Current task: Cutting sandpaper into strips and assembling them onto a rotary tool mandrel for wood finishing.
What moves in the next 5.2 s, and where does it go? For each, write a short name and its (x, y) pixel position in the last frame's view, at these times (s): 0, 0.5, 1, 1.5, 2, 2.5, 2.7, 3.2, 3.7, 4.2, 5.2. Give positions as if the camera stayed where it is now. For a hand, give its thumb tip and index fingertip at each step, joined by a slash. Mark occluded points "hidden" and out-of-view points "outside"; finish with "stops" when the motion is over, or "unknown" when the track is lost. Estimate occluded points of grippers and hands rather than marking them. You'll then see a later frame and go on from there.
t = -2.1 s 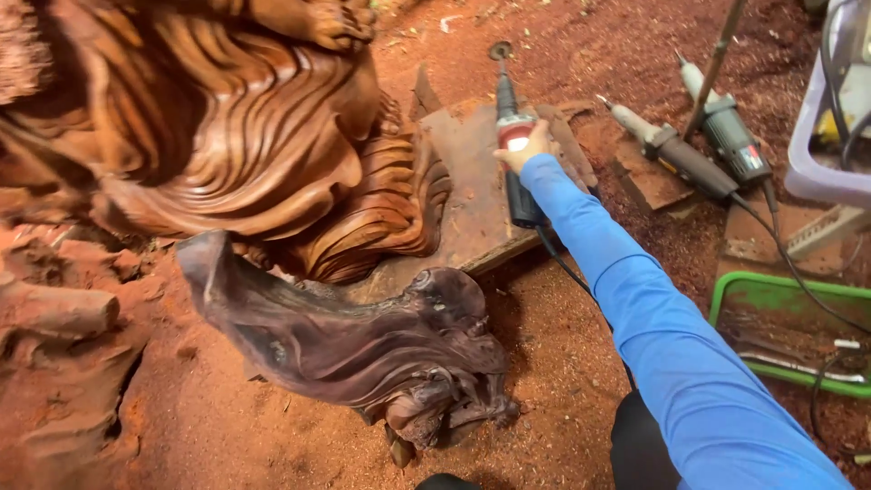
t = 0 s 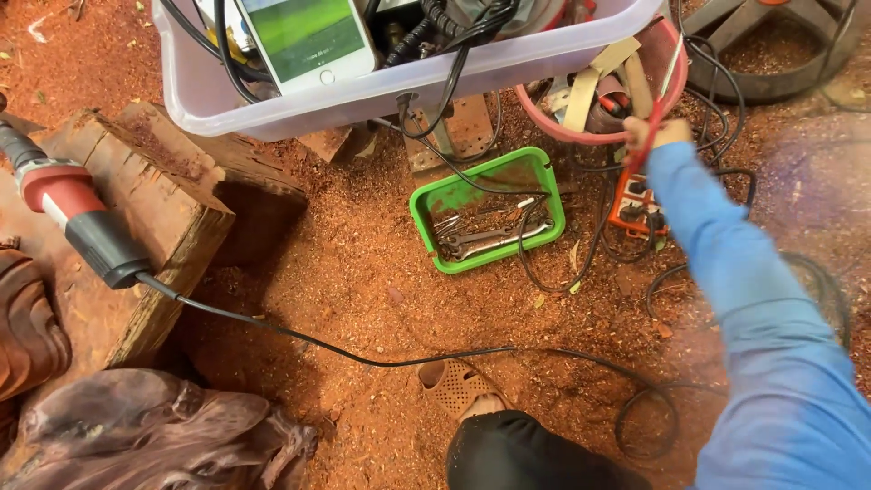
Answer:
red-handled scissors: (653, 120) (606, 114) (561, 251) (470, 370) (445, 392) (474, 391) (471, 397) (462, 382) (477, 383) (424, 410) (435, 418)
bunch of long tan sandpaper strips: (599, 79) (599, 79) (599, 79) (594, 91) (582, 96) (592, 104) (621, 93) (601, 180) (452, 319) (412, 356) (442, 352)
tan sandpaper piece: hidden hidden hidden hidden hidden hidden hidden hidden (560, 195) (546, 172) (527, 154)
right hand: (628, 121)/(642, 132) (590, 132)/(613, 130) (553, 251)/(556, 237) (589, 108)/(600, 81) (616, 68)/(617, 79) (599, 68)/(619, 60) (634, 84)/(641, 81) (618, 187)/(620, 167) (468, 324)/(471, 304) (565, 152)/(563, 148) (530, 168)/(542, 139)

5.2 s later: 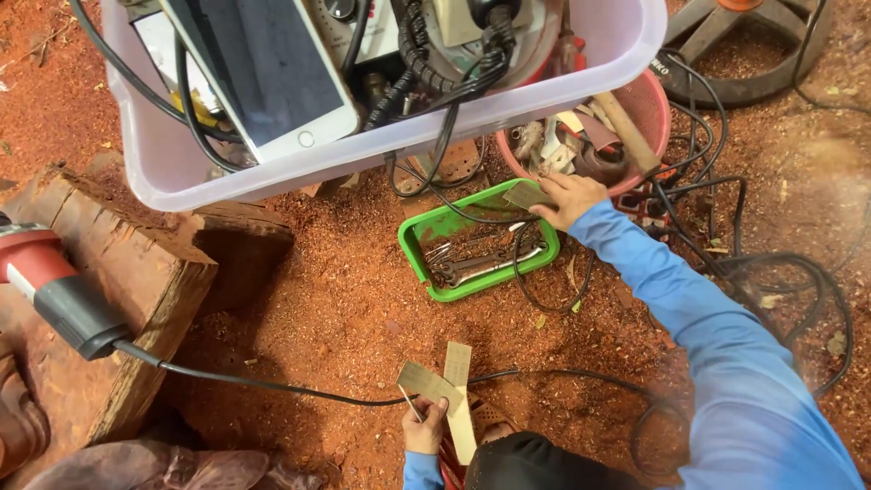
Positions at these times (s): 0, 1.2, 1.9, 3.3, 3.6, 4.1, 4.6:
red-handled scissors: (438, 452) (408, 471) outside (452, 381) stops
bunch of long tan sandpaper strips: (446, 392) (429, 433) (395, 446) (401, 438) (387, 459) outside outside
left hand: (441, 402)/(439, 405) (419, 443)/(413, 442) (377, 483)/(373, 482) (399, 444)/(391, 446) (381, 476)/(377, 478) outside outside
right hand: (530, 207)/(542, 178) (656, 95)/(658, 96) (443, 448)/(424, 420) (431, 448)/(426, 424) (413, 460)/(408, 430) outside outside

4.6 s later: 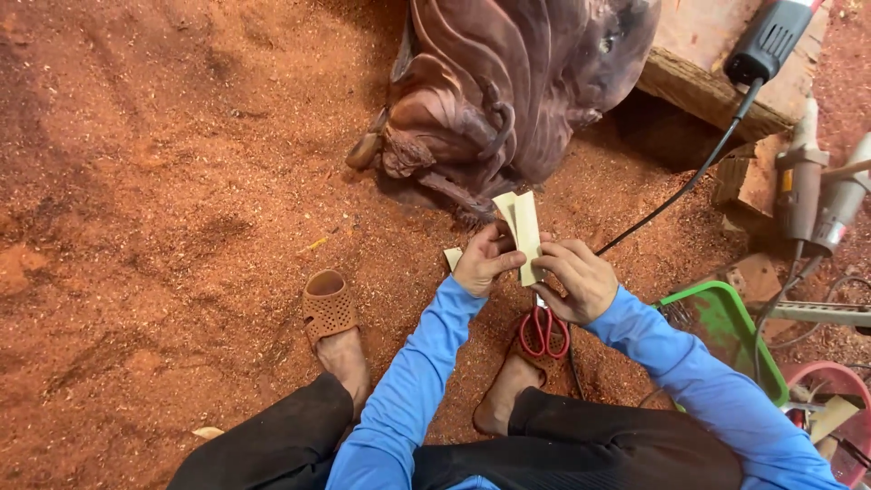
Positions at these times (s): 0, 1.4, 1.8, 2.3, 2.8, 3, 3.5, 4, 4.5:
bunch of long tan sandpaper strips: (523, 234) (576, 231) (571, 232) (559, 239) (565, 238) (572, 243) (564, 270) (554, 250) (556, 249)
left hand: (535, 255)/(520, 233) (557, 270)/(542, 218) (545, 257)/(540, 221) (522, 244)/(527, 221) (529, 248)/(529, 229) (538, 253)/(540, 239) (554, 278)/(557, 269) (548, 254)/(524, 223) (549, 253)/(547, 244)
right hand: (534, 280)/(534, 258) (611, 224)/(627, 217) (604, 232)/(624, 222) (601, 240)/(617, 230) (615, 235)/(625, 223) (621, 237)/(631, 227) (572, 252)/(571, 248) (567, 262)/(566, 257) (568, 256)/(570, 260)

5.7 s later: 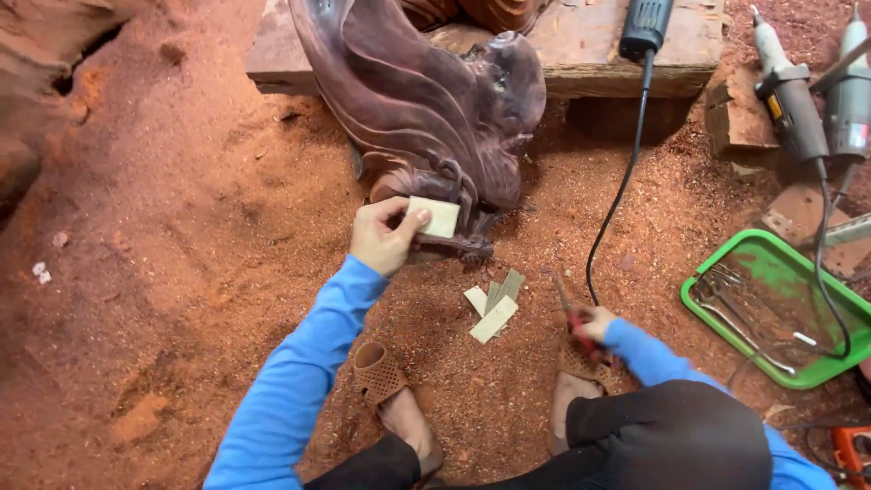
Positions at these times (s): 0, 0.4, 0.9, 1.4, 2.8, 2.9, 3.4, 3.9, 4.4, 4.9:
red-handled scissors: (576, 321) (632, 240) (469, 293) (424, 291) (424, 306) (424, 307) (424, 306) (425, 311) (432, 306) (429, 316)
bunch of long tan sandpaper strips: (433, 216) (426, 221) (404, 258) (364, 255) (368, 264) (367, 264) (371, 269) (378, 276) (377, 294) (383, 300)
left hand: (421, 210)/(424, 210) (413, 213)/(413, 212) (392, 251)/(396, 249) (355, 246)/(357, 244) (361, 254)/(366, 253) (359, 255)/(363, 252) (362, 260)/(366, 257) (369, 269)/(372, 268) (376, 290)/(375, 302) (387, 299)/(384, 312)
right hand: (571, 334)/(568, 322) (614, 275)/(608, 236) (468, 318)/(435, 268) (411, 312)/(398, 271) (415, 325)/(397, 283) (421, 328)/(396, 284) (427, 327)/(397, 291) (427, 330)/(401, 301) (428, 323)/(404, 301) (429, 338)/(395, 310)

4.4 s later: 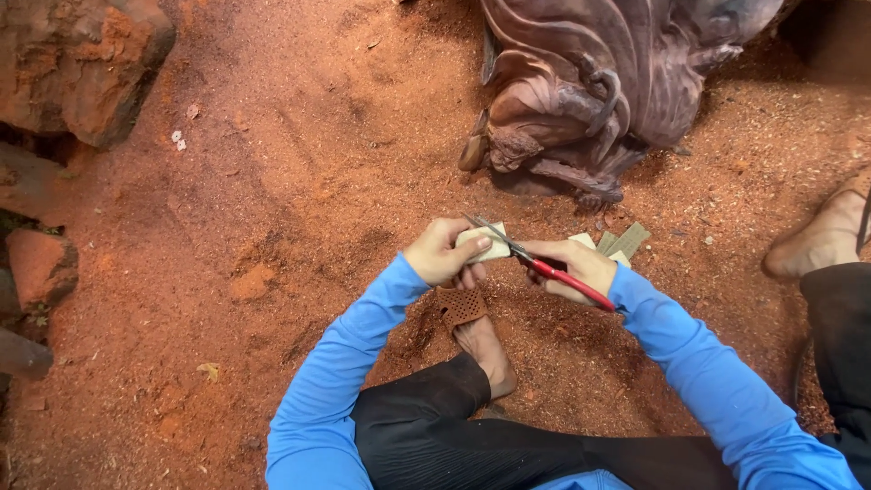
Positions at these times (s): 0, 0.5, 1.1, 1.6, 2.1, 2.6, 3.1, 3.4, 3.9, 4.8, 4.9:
red-handled scissors: (542, 267) (537, 278) (543, 272) (510, 276) (528, 261) (544, 243) (515, 278) stops
bunch of long tan sandpaper strips: (483, 242) (491, 250) (512, 253) (482, 265) (477, 268) (502, 256) (479, 207) (489, 217) (488, 223) (495, 236) (495, 237)
left hand: (484, 238)/(479, 249) (494, 250)/(488, 263) (504, 242)/(518, 262) (465, 238)/(485, 265) (466, 266)/(475, 260) (490, 267)/(488, 260) (461, 219)/(461, 222) (471, 227)/(469, 233) (474, 231)/(475, 237) (481, 242)/(480, 249) (481, 242)/(479, 247)
right hand: (536, 287)/(511, 255) (535, 304)/(501, 264) (539, 290)/(517, 246) (500, 298)/(488, 247) (511, 284)/(500, 235) (513, 253)/(522, 206) (505, 293)/(494, 243) (497, 305)/(482, 247) (525, 293)/(499, 259) (521, 297)/(497, 272) (523, 294)/(500, 264)

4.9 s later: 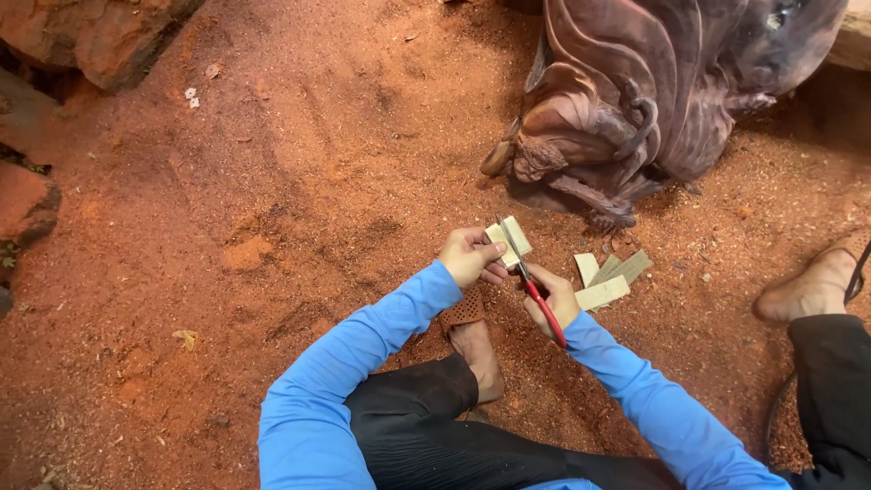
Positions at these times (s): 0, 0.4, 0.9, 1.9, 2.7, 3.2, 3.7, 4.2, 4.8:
red-handled scissors: (532, 287) (537, 312) (564, 318) stops
bunch of long tan sandpaper strips: (509, 241) (463, 188) (537, 239) (552, 249) (522, 239) (487, 233) (474, 240) stops
pale sandpaper strip: (602, 293) (602, 293) (602, 293) (602, 293) (602, 293) (592, 300) (654, 257) (602, 239) (600, 235)
pale sandpaper strip: (587, 268) (587, 268) (587, 268) (587, 268) (587, 268) (587, 268) (585, 263) (591, 234) (598, 236)
left hand: (502, 242)/(498, 247) (462, 186)/(452, 196) (538, 259)/(523, 214) (535, 265)/(530, 253) (519, 253)/(506, 229) (472, 235)/(455, 192) (580, 269)/(575, 271) (583, 236)/(578, 234) (601, 237)/(596, 188)
right hand: (532, 301)/(515, 268) (535, 319)/(549, 305) (539, 266)/(526, 253) (565, 255)/(562, 254) (550, 267)/(557, 256) (608, 299)/(612, 285) (661, 270)/(670, 265) (609, 251)/(616, 246) (608, 249)/(616, 238)

